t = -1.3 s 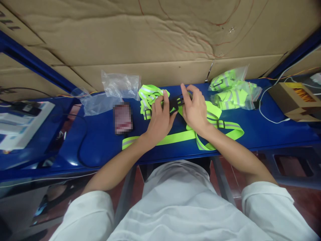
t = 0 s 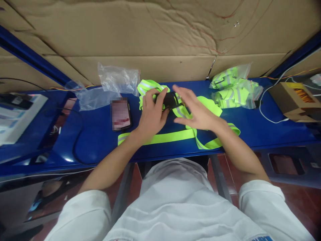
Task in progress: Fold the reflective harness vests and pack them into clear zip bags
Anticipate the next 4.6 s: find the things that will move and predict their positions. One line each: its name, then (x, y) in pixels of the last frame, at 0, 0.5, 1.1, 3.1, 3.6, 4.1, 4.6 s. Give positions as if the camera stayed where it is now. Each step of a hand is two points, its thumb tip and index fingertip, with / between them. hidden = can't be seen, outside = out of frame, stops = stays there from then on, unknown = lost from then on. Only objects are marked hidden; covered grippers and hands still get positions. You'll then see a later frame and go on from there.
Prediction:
neon reflective harness vest with black buckle: (187, 122) (184, 119) (178, 127) (176, 132) (185, 122) (181, 131) (181, 133)
left hand: (167, 109)/(166, 89) (152, 112)/(148, 85) (153, 146)/(159, 152) (131, 150)/(120, 127) (156, 117)/(163, 93) (162, 123)/(173, 114) (169, 123)/(176, 112)
right hand: (176, 115)/(173, 87) (189, 100)/(183, 98) (174, 100)/(175, 104) (199, 109)/(193, 99) (164, 141)/(175, 86) (170, 137)/(170, 104) (181, 128)/(178, 111)

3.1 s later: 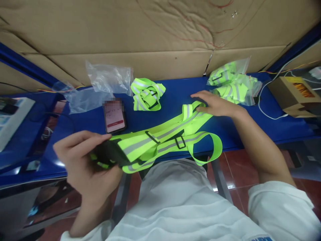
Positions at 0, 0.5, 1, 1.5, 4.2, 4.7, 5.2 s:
neon reflective harness vest with black buckle: (173, 134) (180, 125) (178, 134) (178, 135) (181, 134) (183, 144) (189, 173)
left hand: (125, 156)/(110, 134) (148, 121)/(154, 96) (157, 126)/(168, 116) (164, 125)/(171, 113) unknown
right hand: (196, 108)/(190, 98) (158, 146)/(168, 87) (166, 141)/(165, 106) (178, 129)/(174, 112) (293, 84)/(285, 86) unknown

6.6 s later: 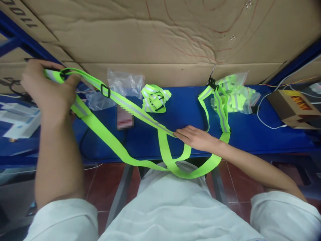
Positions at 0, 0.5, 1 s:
neon reflective harness vest with black buckle: (165, 142) (170, 133) (178, 135)
left hand: (79, 84)/(60, 67) (83, 88)/(74, 79) (94, 94)/(86, 89)
right hand: (182, 137)/(174, 134) (193, 118)/(193, 120) (201, 115)/(199, 115)

